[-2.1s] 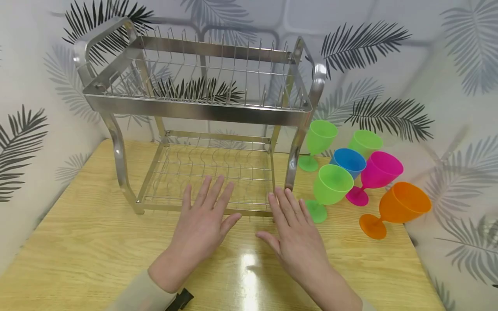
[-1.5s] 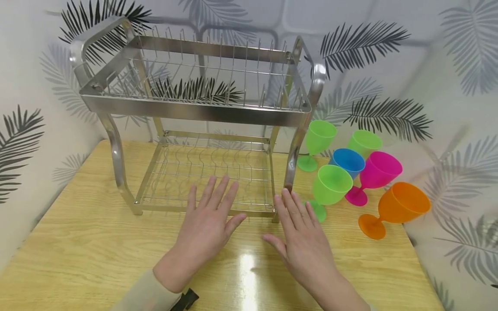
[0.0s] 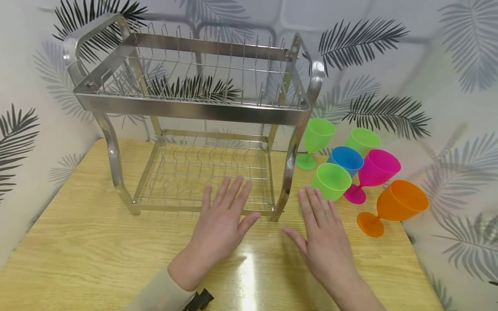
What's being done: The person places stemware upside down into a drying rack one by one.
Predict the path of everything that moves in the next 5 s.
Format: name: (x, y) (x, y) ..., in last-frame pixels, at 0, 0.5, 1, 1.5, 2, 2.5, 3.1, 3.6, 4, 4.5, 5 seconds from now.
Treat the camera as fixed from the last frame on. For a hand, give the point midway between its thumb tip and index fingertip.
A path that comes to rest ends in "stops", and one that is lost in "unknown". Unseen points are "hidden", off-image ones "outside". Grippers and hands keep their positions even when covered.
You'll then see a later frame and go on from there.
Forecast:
right hand: (291, 204) (299, 201) (311, 195) (318, 189) (325, 189) (331, 186) (335, 183) (331, 179) stops

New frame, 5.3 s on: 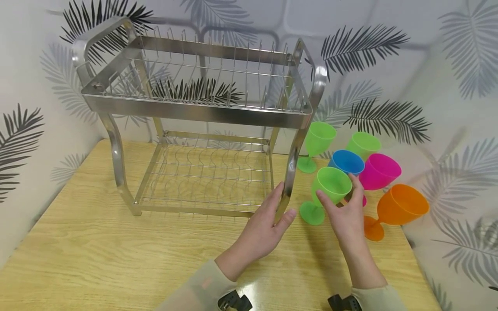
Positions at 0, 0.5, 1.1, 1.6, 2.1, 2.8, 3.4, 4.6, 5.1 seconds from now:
green plastic goblet: (328, 192) (330, 192) (331, 191) (333, 192) (334, 196) (328, 196) (318, 193) (302, 184) (298, 185)
left hand: (286, 192) (287, 191) (285, 190) (280, 188) (276, 189) (269, 191) (264, 190) (254, 186) (251, 185)
right hand: (330, 179) (334, 180) (337, 179) (339, 181) (342, 185) (337, 185) (329, 182) (320, 173) (316, 174)

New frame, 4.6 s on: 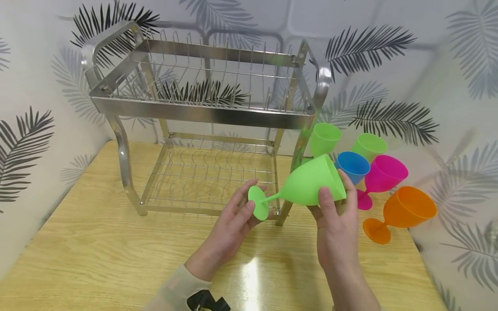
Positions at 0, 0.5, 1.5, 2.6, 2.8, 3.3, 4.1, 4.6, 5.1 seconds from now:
green plastic goblet: (307, 185) (302, 186) (287, 186) (265, 202) (256, 211) (243, 210) (230, 204) (226, 204) (224, 204)
left hand: (258, 187) (255, 186) (240, 178) (227, 175) (227, 175) (223, 173) (215, 169) stops
right hand: (324, 174) (320, 175) (315, 178) (302, 185) (294, 187) (266, 192) (233, 197) (227, 199) (224, 202)

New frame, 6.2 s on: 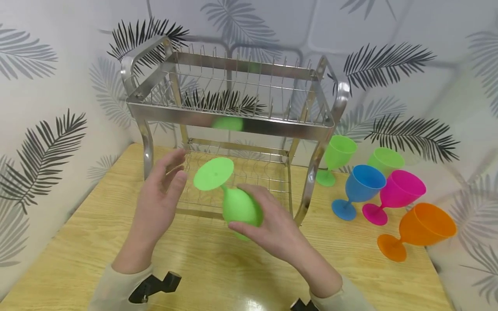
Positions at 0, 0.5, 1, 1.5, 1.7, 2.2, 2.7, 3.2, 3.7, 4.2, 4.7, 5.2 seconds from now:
green plastic goblet: (237, 204) (229, 198) (221, 185) (212, 160) (208, 147) (207, 108) (205, 53) (193, 27) (183, 27) (179, 30) (175, 35) (172, 45)
left hand: (192, 162) (163, 159) (155, 159) (160, 161) stops
right hand: (236, 201) (227, 196) (219, 183) (212, 160) (211, 147) (211, 111) (207, 57) (197, 29) (187, 30) (183, 35) (178, 39) (176, 51)

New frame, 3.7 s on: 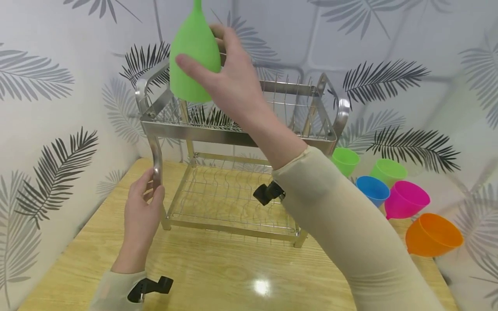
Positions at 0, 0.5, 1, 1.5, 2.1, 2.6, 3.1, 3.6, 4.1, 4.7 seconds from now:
green plastic goblet: (195, 52) (190, 54) (186, 58) (182, 66) (187, 74) (189, 77) stops
right hand: (198, 54) (193, 58) (189, 61) (186, 72) (189, 79) (192, 79) (194, 83) (194, 85) (193, 85) (191, 76)

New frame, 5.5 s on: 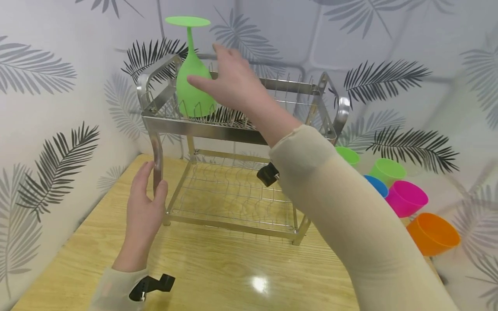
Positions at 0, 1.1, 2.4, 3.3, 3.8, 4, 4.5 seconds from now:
left hand: (168, 169) (185, 167) (222, 169) (247, 174) (259, 177) (266, 178) (282, 183)
right hand: (208, 65) (234, 88) (297, 132) (335, 151) (353, 165) (358, 172) (366, 181)

